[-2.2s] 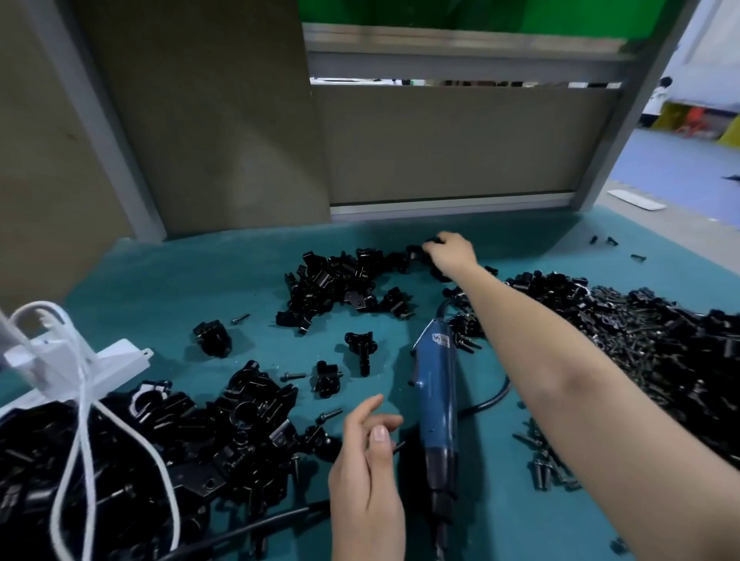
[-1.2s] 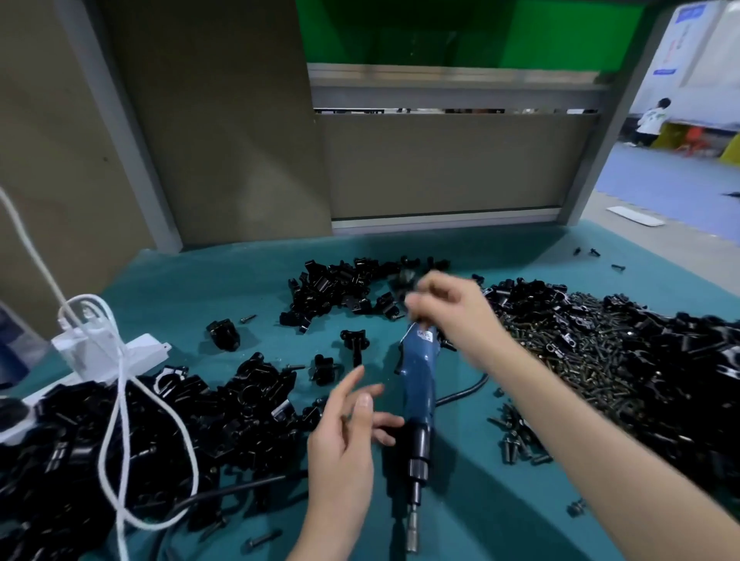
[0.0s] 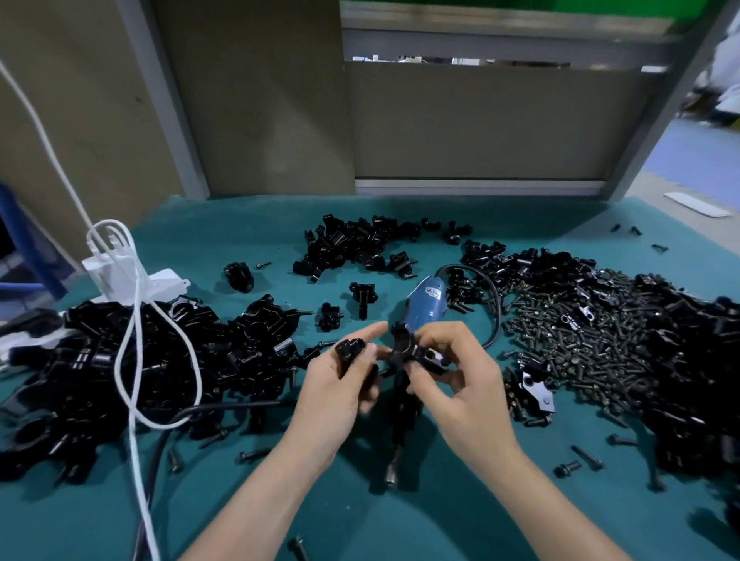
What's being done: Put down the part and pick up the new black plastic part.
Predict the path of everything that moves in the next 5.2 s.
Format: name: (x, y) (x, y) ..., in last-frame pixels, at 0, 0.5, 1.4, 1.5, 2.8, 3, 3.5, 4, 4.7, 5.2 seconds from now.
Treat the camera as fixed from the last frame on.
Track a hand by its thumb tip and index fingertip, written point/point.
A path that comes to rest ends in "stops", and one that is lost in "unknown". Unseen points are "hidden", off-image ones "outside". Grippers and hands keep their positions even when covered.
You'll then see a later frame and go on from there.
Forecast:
black plastic bracket body: (417, 353) (408, 362) (502, 437) (509, 444) (508, 448) (506, 447) (509, 450) stops
small black plastic clamp cap: (350, 352) (382, 348) (496, 422) (500, 428) (509, 429) stops
metal screw: hidden hidden hidden hidden hidden hidden hidden (602, 362) (591, 339) (515, 418)
left hand: (372, 346)/(392, 324) (376, 352)/(395, 332) (508, 452)/(506, 393) (511, 461)/(507, 408) (506, 466)/(511, 444) (503, 463)/(507, 442) (507, 469)/(509, 445) (509, 468)/(508, 442) (510, 467)/(506, 448) (509, 467)/(500, 446)
right hand: (408, 361)/(414, 349) (408, 368)/(410, 347) (500, 447)/(504, 407) (504, 452)/(509, 415) (642, 349)/(625, 351) (630, 360)/(624, 360) (636, 362)/(625, 371) (610, 356)/(600, 360) (590, 339)/(591, 342) (523, 420)/(519, 417)

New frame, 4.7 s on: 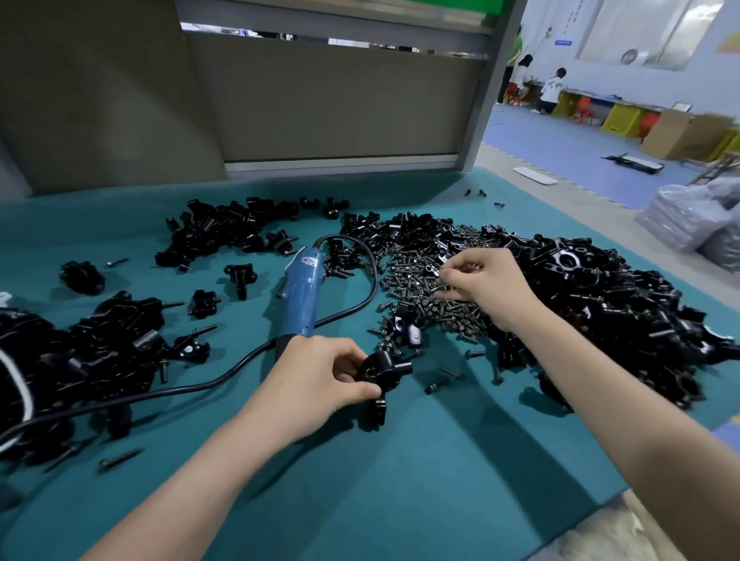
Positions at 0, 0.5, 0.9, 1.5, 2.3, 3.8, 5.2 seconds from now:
black plastic bracket body: (382, 379) (383, 380) (381, 383) (380, 384) (381, 386) (384, 386) (278, 359)
small black plastic clamp cap: (378, 363) (379, 365) hidden hidden hidden (381, 373) (279, 340)
metal screw: (441, 275) (377, 348) (368, 356) hidden hidden (380, 377) (276, 342)
metal screw: hidden (414, 330) (400, 330) (398, 332) hidden (383, 348) hidden
left hand: (383, 393)/(376, 377) (382, 393)/(373, 377) (386, 391)/(369, 376) (387, 391)/(371, 376) (389, 395)/(371, 381) (387, 404)/(369, 386) (315, 351)/(306, 338)
right hand: (440, 276)/(440, 278) (385, 348)/(379, 345) (364, 369)/(362, 347) (358, 374)/(371, 355) (361, 379)/(371, 369) (391, 349)/(400, 343) (307, 310)/(290, 351)

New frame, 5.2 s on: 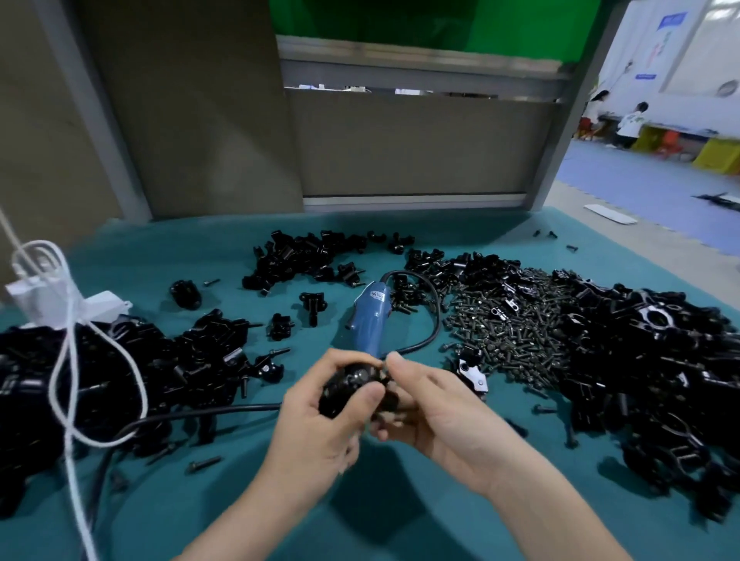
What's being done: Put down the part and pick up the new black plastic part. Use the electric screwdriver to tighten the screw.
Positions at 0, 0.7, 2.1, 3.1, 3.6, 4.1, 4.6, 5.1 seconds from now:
blue electric screwdriver: (368, 338) (367, 346) (436, 268) (455, 277) (461, 281) (442, 265) (430, 266) (429, 267)
black plastic bracket body: (356, 393) (296, 366) (314, 389) (329, 436) (316, 436) (307, 411) (310, 419) (310, 420)
small black plastic clamp cap: (358, 376) (296, 352) (323, 376) (345, 420) (336, 419) (322, 393) (326, 406) (327, 404)
metal screw: (355, 377) (298, 346) (333, 368) hidden hidden hidden hidden hidden
left hand: (391, 391)/(384, 377) (319, 359)/(318, 344) (342, 386)/(335, 374) (349, 392)/(374, 418) (336, 407)/(359, 426) (327, 380)/(342, 399) (336, 397)/(346, 419) (335, 391)/(343, 415)
right hand: (386, 351)/(364, 386) (343, 335)/(371, 334) (447, 218)/(442, 224) (469, 219)/(443, 207) (492, 214)/(461, 203) (469, 204)/(449, 208) (446, 204)/(425, 216) (441, 209)/(421, 216)

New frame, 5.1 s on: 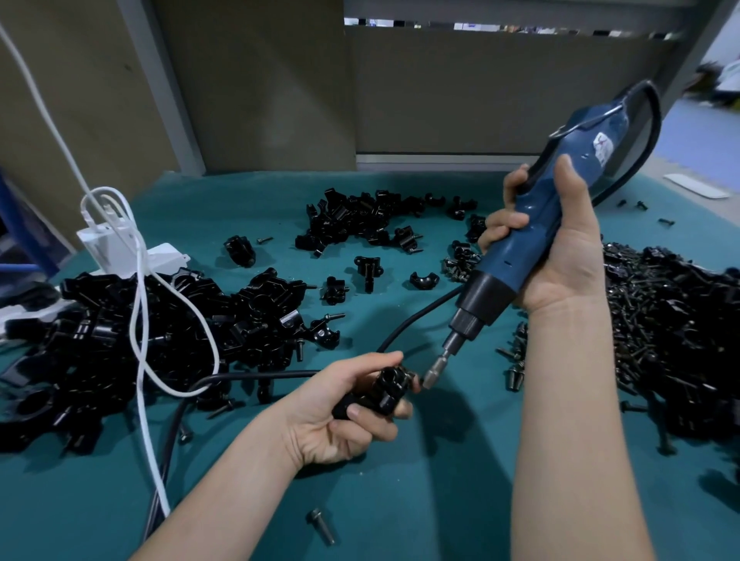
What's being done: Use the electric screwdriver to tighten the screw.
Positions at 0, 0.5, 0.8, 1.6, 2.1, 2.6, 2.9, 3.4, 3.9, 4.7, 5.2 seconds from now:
blue electric screwdriver: (530, 234) (533, 239) (525, 241) (514, 246) (508, 242) (504, 237) (507, 234) (540, 250) (563, 248) (544, 247) (469, 315)
black plastic bracket body: (376, 396) (377, 398) (375, 400) (377, 403) (376, 399) (372, 396) (373, 397) (371, 389) (370, 382) (355, 359) (357, 357)
small black plastic clamp cap: (394, 381) (396, 385) (394, 386) (398, 387) (394, 384) (391, 381) (391, 382) (390, 372) (389, 364) (370, 340) (366, 340)
right hand: (560, 160)/(522, 171) (565, 163)/(536, 175) (548, 165)/(524, 179) (532, 179)/(510, 191) (521, 179)/(507, 190) (515, 171)/(503, 183) (527, 165)/(507, 176) (587, 178)/(558, 169) (616, 191)/(587, 182) (574, 184)/(554, 192) (442, 263)/(450, 281)

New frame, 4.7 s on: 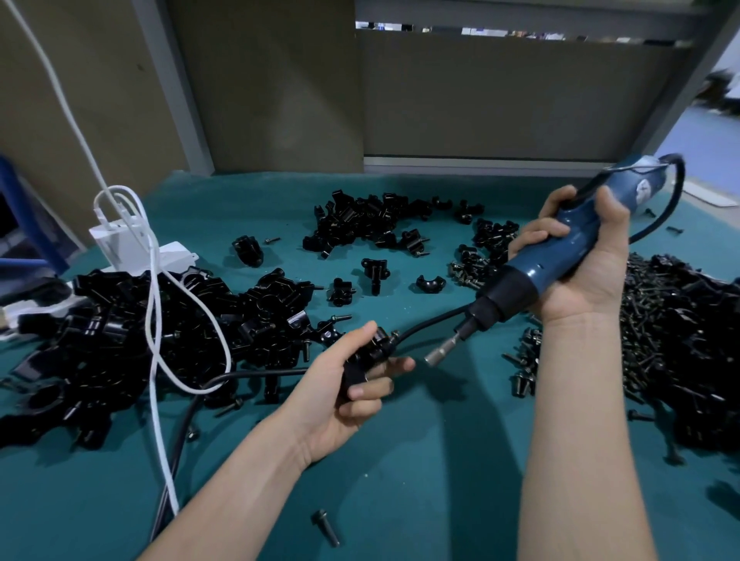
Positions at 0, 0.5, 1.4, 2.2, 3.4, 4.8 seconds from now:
blue electric screwdriver: (553, 253) (475, 320) (478, 332) (478, 332) (524, 265) (508, 265)
black plastic bracket body: (362, 361) (364, 359) (384, 377) (387, 382) (363, 363) (360, 358)
small black plastic clamp cap: (378, 342) (374, 342) (395, 371) (398, 378) (371, 359) (370, 352)
left hand: (379, 330)/(394, 351) (366, 322)/(387, 333) (391, 388)/(415, 374) (401, 395)/(419, 372) (373, 380)/(384, 363) (387, 367)/(384, 358)
right hand: (585, 192)/(564, 199) (450, 267)/(457, 285) (382, 387)/(399, 368) (390, 396)/(419, 393) (574, 226)/(526, 220) (530, 222)/(515, 217)

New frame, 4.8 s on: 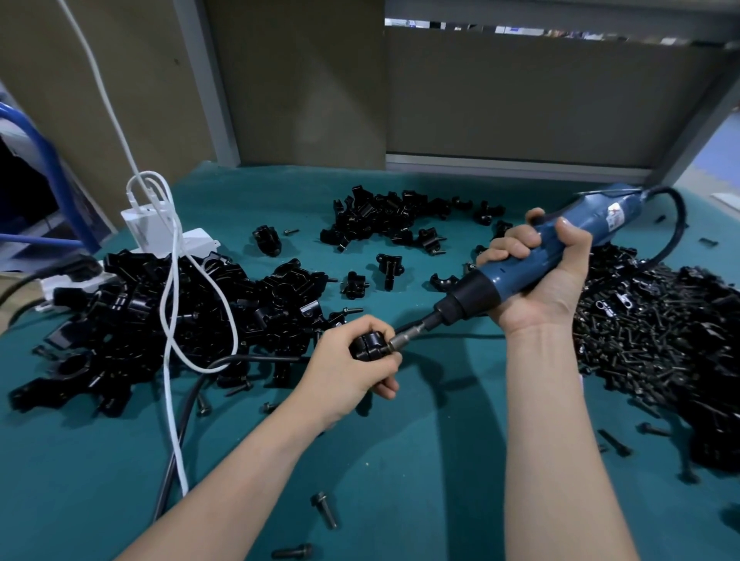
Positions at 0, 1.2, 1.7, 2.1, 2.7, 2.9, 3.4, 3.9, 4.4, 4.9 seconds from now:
blue electric screwdriver: (523, 266) (556, 248) (550, 252) (545, 255) (539, 259) (537, 260) (532, 264) (530, 262) (538, 270) (573, 274)
black plastic bracket body: (369, 349) (370, 354) (369, 352) (369, 352) (371, 354) (370, 355) (371, 355) (372, 355) (378, 355) (347, 364)
left hand: (395, 361)/(391, 352) (408, 367)/(401, 362) (407, 364)/(398, 356) (408, 365)/(400, 358) (410, 365)/(411, 360) (409, 366)/(410, 360) (405, 365)/(401, 359) (408, 367)/(404, 362) (413, 368)/(407, 364) (377, 336)/(377, 355)
right hand: (548, 223)/(533, 217) (594, 198)/(555, 174) unknown

